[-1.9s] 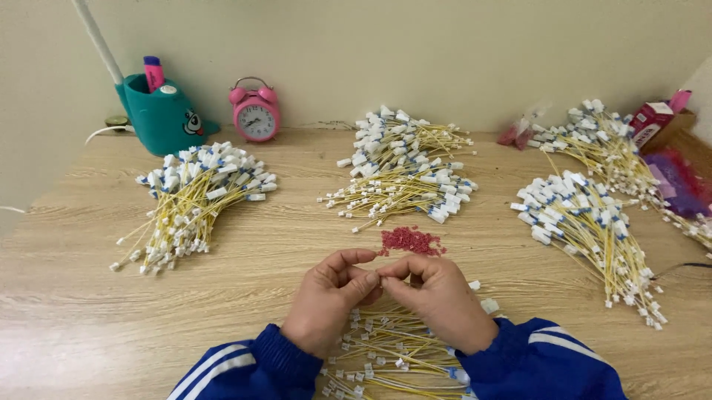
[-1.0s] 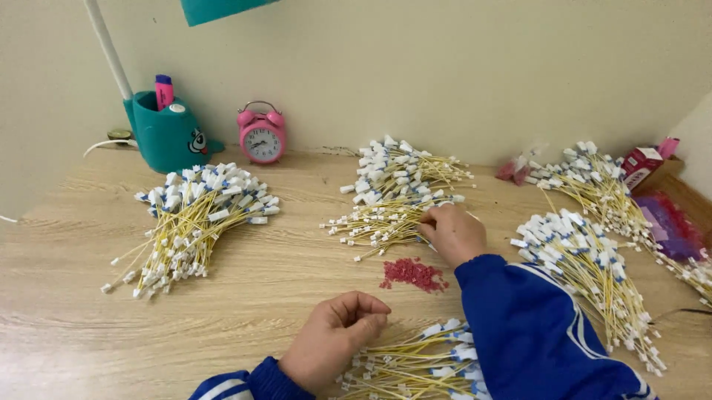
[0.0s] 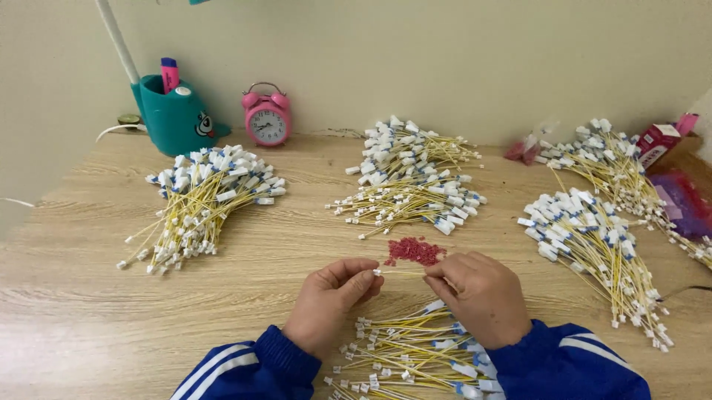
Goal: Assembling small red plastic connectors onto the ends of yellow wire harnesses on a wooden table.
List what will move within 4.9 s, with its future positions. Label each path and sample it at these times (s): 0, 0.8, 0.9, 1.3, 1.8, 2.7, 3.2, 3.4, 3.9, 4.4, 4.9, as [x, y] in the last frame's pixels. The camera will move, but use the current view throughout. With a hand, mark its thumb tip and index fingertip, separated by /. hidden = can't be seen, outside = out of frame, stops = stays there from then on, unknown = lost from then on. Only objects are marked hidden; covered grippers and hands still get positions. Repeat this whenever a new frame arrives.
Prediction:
yellow wire harness with white plugs: [421, 273] [408, 296] stops
small red plastic connector: hidden hidden hidden hidden hidden [439, 261] [445, 259] [439, 255] [414, 261] [410, 271] [407, 269]
left hand: [371, 275]/[375, 268] [383, 286]/[374, 291] [383, 287]/[376, 287] [386, 293]/[391, 290] stops
right hand: [425, 277]/[430, 275] [432, 271]/[431, 270] [416, 271]/[415, 267] [448, 277]/[449, 275] [455, 264]/[455, 266] [438, 269]/[446, 270] [453, 247]/[453, 259] [447, 250]/[452, 252] [420, 269]/[414, 261] [415, 277]/[410, 264] [412, 274]/[410, 267]

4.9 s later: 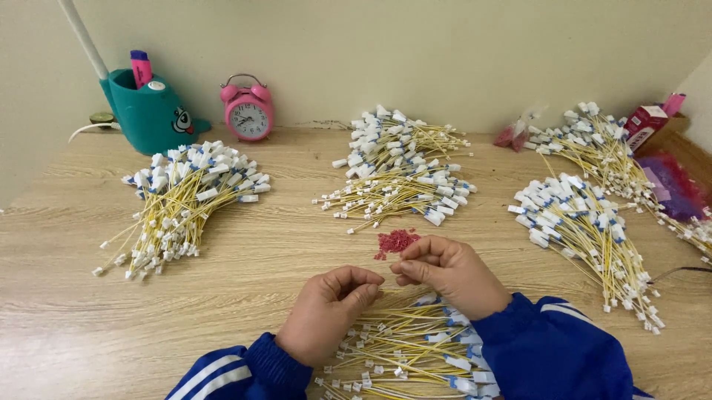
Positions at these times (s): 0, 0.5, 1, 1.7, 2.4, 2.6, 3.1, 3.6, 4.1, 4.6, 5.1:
yellow wire harness with white plugs: [403, 292] [401, 299] [399, 299] [399, 300] [415, 290] [415, 291] [413, 291] [415, 292] [418, 291] [417, 309] hidden
small red plastic connector: [397, 262] [384, 285] [380, 285] [379, 287] hidden hidden hidden hidden hidden hidden hidden
left hand: [377, 289]/[382, 285] [380, 288]/[385, 289] [377, 286]/[378, 290] [375, 285]/[377, 294] [370, 284]/[370, 268] [370, 285]/[370, 268] [368, 285]/[365, 269] [370, 288]/[364, 269] [373, 287]/[366, 259] [366, 289]/[379, 262] [367, 282]/[370, 270]
right hand: [403, 268]/[401, 260] [385, 288]/[385, 282] [382, 290]/[377, 283] [383, 290]/[378, 284] [380, 289]/[379, 287] [379, 290]/[379, 287] [379, 292]/[376, 289] [377, 294]/[375, 290] [385, 289]/[378, 289] [387, 319]/[377, 311] [416, 190]/[419, 194]

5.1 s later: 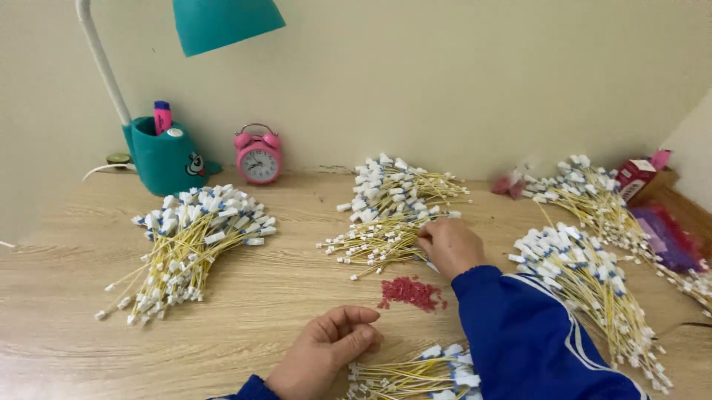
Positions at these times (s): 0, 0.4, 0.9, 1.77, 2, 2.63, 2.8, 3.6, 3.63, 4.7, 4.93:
yellow wire harness with white plugs: [416, 237] [422, 238] [410, 308] [407, 328] stops
left hand: [370, 333]/[373, 320] [367, 327]/[370, 311] [360, 316]/[362, 301] [367, 325]/[369, 322] stops
right hand: [418, 237]/[421, 241] [430, 239]/[432, 243] [420, 313]/[425, 316] [426, 330]/[420, 332] [464, 293]/[454, 286] [453, 299]/[448, 294] [437, 295]/[443, 299] [449, 286]/[451, 298] [445, 288]/[447, 297] [449, 286]/[447, 290] [447, 307]/[447, 305]

